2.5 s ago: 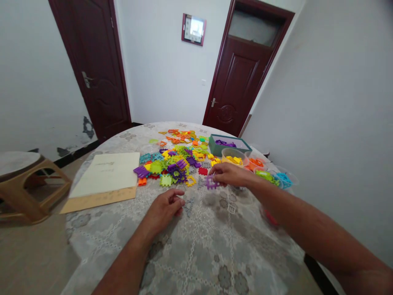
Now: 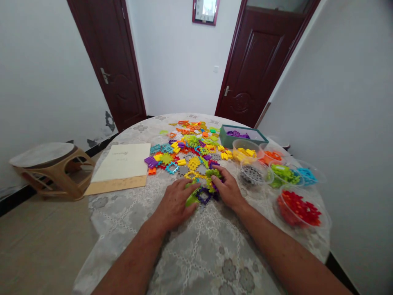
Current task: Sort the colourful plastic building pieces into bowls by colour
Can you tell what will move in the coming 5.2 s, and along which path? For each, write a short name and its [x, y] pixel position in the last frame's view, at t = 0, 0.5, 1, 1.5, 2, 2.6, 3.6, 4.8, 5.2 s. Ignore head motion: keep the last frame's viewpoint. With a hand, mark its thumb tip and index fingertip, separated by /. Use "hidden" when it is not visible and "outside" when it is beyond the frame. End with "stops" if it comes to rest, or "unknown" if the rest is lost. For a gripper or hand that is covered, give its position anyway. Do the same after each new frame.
bunch of green lattice pieces: [212, 175] [217, 172] [217, 172] [214, 174] [214, 173] [198, 186] [199, 180] [188, 181] [198, 186]
bunch of green square tiles: [191, 197] [190, 196] [179, 184] [177, 183] [181, 185] stops
left hand: [194, 202]/[198, 186] [194, 201]/[193, 185] [200, 213]/[207, 197] [200, 212]/[205, 191] [201, 209]/[204, 195] [195, 189]/[195, 188] [191, 186]/[191, 178] [187, 189]/[185, 175] [199, 191]/[196, 178]
right hand: [214, 177]/[212, 167] [223, 170]/[221, 167] [222, 171]/[219, 167] [220, 172]/[217, 168] [223, 171]/[220, 169] [206, 183]/[201, 179] [214, 179]/[211, 168] [211, 192]/[208, 190] [205, 184]/[200, 181]

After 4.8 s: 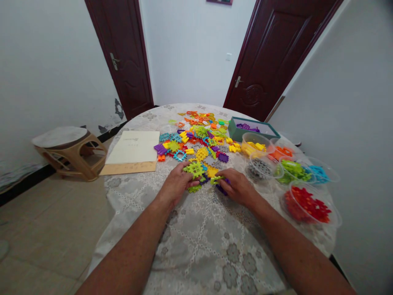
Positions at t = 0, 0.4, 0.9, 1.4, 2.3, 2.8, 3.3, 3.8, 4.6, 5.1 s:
bunch of green lattice pieces: [196, 170] [206, 175] [209, 177] [289, 150] [292, 173] hidden hidden hidden hidden hidden
dark purple square frame piece: hidden hidden hidden hidden [202, 177] [202, 177] [213, 175] [199, 179] [183, 166] [193, 168]
bunch of green square tiles: [193, 171] [193, 171] [193, 171] [193, 171] [193, 171] [193, 171] [202, 187] [202, 188] [198, 195] [207, 193]
left hand: [196, 176]/[194, 163] [207, 180]/[205, 167] [214, 181]/[209, 166] [211, 178]/[207, 170] [177, 158]/[176, 155] [186, 179]/[187, 169] [193, 185]/[196, 177] [199, 178]/[201, 176] [186, 172]/[185, 161] [192, 174]/[195, 165]
right hand: [219, 181]/[216, 180] [214, 174]/[208, 170] [212, 179]/[211, 177] [294, 152]/[290, 144] [297, 167]/[289, 167] [212, 186]/[207, 176] [212, 183]/[209, 165] [202, 190]/[199, 169] [201, 192]/[198, 184] [231, 171]/[225, 167]

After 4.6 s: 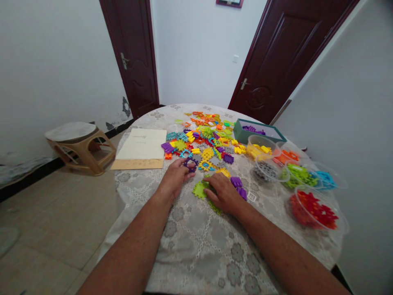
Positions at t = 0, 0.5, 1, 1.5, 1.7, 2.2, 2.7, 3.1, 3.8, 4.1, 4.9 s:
purple ribbed pieces: [239, 188] [239, 188] [240, 183] [244, 191] [243, 191] [237, 173] [222, 181] [220, 181] [217, 180] [216, 180] [230, 173]
dark purple square frame piece: [190, 165] [199, 167] [199, 169] [200, 169] [200, 170] [203, 172] [211, 178] [208, 180] [208, 181] [207, 181] [229, 183]
bunch of green square tiles: [204, 193] [212, 191] stops
left hand: [192, 170]/[191, 160] [199, 172]/[201, 164] [197, 171]/[200, 164] [199, 171]/[201, 164] [199, 171]/[201, 165] [207, 173]/[206, 167] [214, 187]/[219, 174] [217, 193]/[219, 172] [217, 192]/[220, 174] [215, 190]/[221, 173] [201, 168]/[201, 164]
right hand: [206, 191]/[203, 183] [236, 172]/[230, 168] [238, 179]/[237, 174] [243, 200]/[240, 191] [242, 202]/[237, 187] [229, 172]/[230, 174] [216, 178]/[216, 175] [214, 180]/[215, 171] [216, 179]/[213, 175] [215, 184]/[214, 174] [224, 173]/[225, 171]

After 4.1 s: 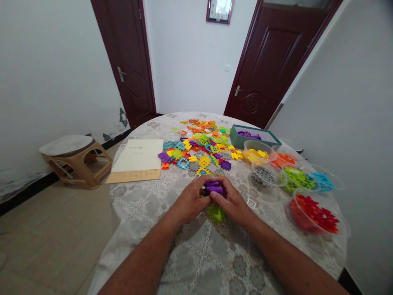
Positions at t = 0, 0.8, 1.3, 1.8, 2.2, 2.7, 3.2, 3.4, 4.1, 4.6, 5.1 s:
purple ribbed pieces: [214, 189] [228, 181] [243, 152] [252, 135] hidden hidden hidden hidden hidden hidden hidden
dark purple square frame piece: [204, 190] [227, 191] hidden hidden hidden hidden hidden hidden hidden hidden hidden
dark purple triangular piece: hidden [231, 199] [229, 196] [229, 196] [229, 196] [229, 196] [230, 198] [237, 186] [223, 163] hidden hidden
bunch of green square tiles: [215, 212] [215, 212] [215, 212] [215, 212] [215, 212] [215, 212] [215, 212] [215, 212] [203, 187] [208, 197] [211, 188]
left hand: [213, 199]/[218, 181] [198, 178]/[198, 173] [194, 179]/[195, 177] [193, 181]/[195, 179] [192, 180]/[194, 179] [199, 199]/[202, 184] [199, 206]/[202, 194] [197, 204]/[202, 192] [193, 196]/[202, 178] [194, 197]/[205, 177] [197, 192]/[204, 174]
right hand: [212, 193]/[211, 182] [222, 181]/[222, 179] unknown

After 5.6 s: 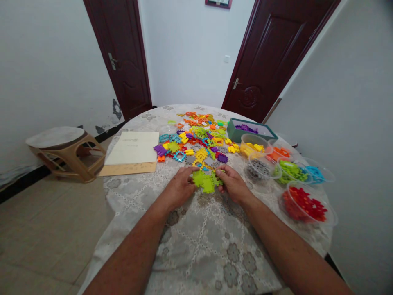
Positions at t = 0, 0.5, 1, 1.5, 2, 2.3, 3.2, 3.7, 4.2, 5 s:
bunch of green square tiles: [206, 181] [209, 183] [208, 179] [207, 179] [203, 176] [211, 179] [211, 180] [214, 176] [294, 149] [294, 167]
left hand: [195, 187]/[201, 170] [206, 189]/[209, 175] [207, 187]/[206, 177] [202, 183]/[205, 172] [199, 181]/[202, 166] [200, 180]/[201, 168] [201, 189]/[205, 182] [209, 187]/[212, 171] [209, 185]/[209, 171] [209, 184]/[208, 173]
right hand: [216, 171]/[217, 172] [212, 175]/[213, 174] [210, 177]/[212, 173] [210, 179]/[209, 176] [208, 179]/[209, 170] [213, 174]/[212, 172] [212, 176]/[210, 172] [213, 172]/[213, 167] [290, 154]/[286, 143] [310, 178]/[298, 167]

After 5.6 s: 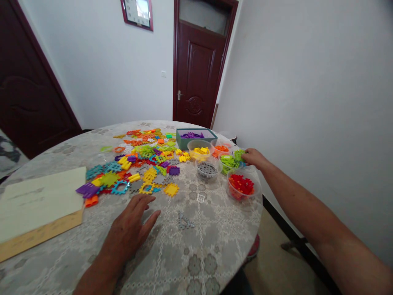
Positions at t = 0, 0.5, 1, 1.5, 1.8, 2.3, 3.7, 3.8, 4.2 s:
cluster of purple, yellow and orange ribbed pieces: [89, 191] [89, 191] [89, 191] [89, 191] [89, 191] [90, 188] [144, 201] stops
left hand: [157, 212]/[156, 200] [157, 213]/[156, 203] [149, 212]/[151, 206] [147, 213]/[149, 208] [131, 204]/[128, 193] [120, 189]/[102, 183] [115, 167]/[107, 166] [116, 167]/[108, 167] [129, 175]/[121, 176]
right hand: [241, 158]/[241, 157] [237, 156]/[239, 153] [237, 158]/[241, 154] [238, 156]/[238, 152] [187, 211]/[179, 200] [169, 213]/[163, 204] [167, 210]/[162, 197] stops

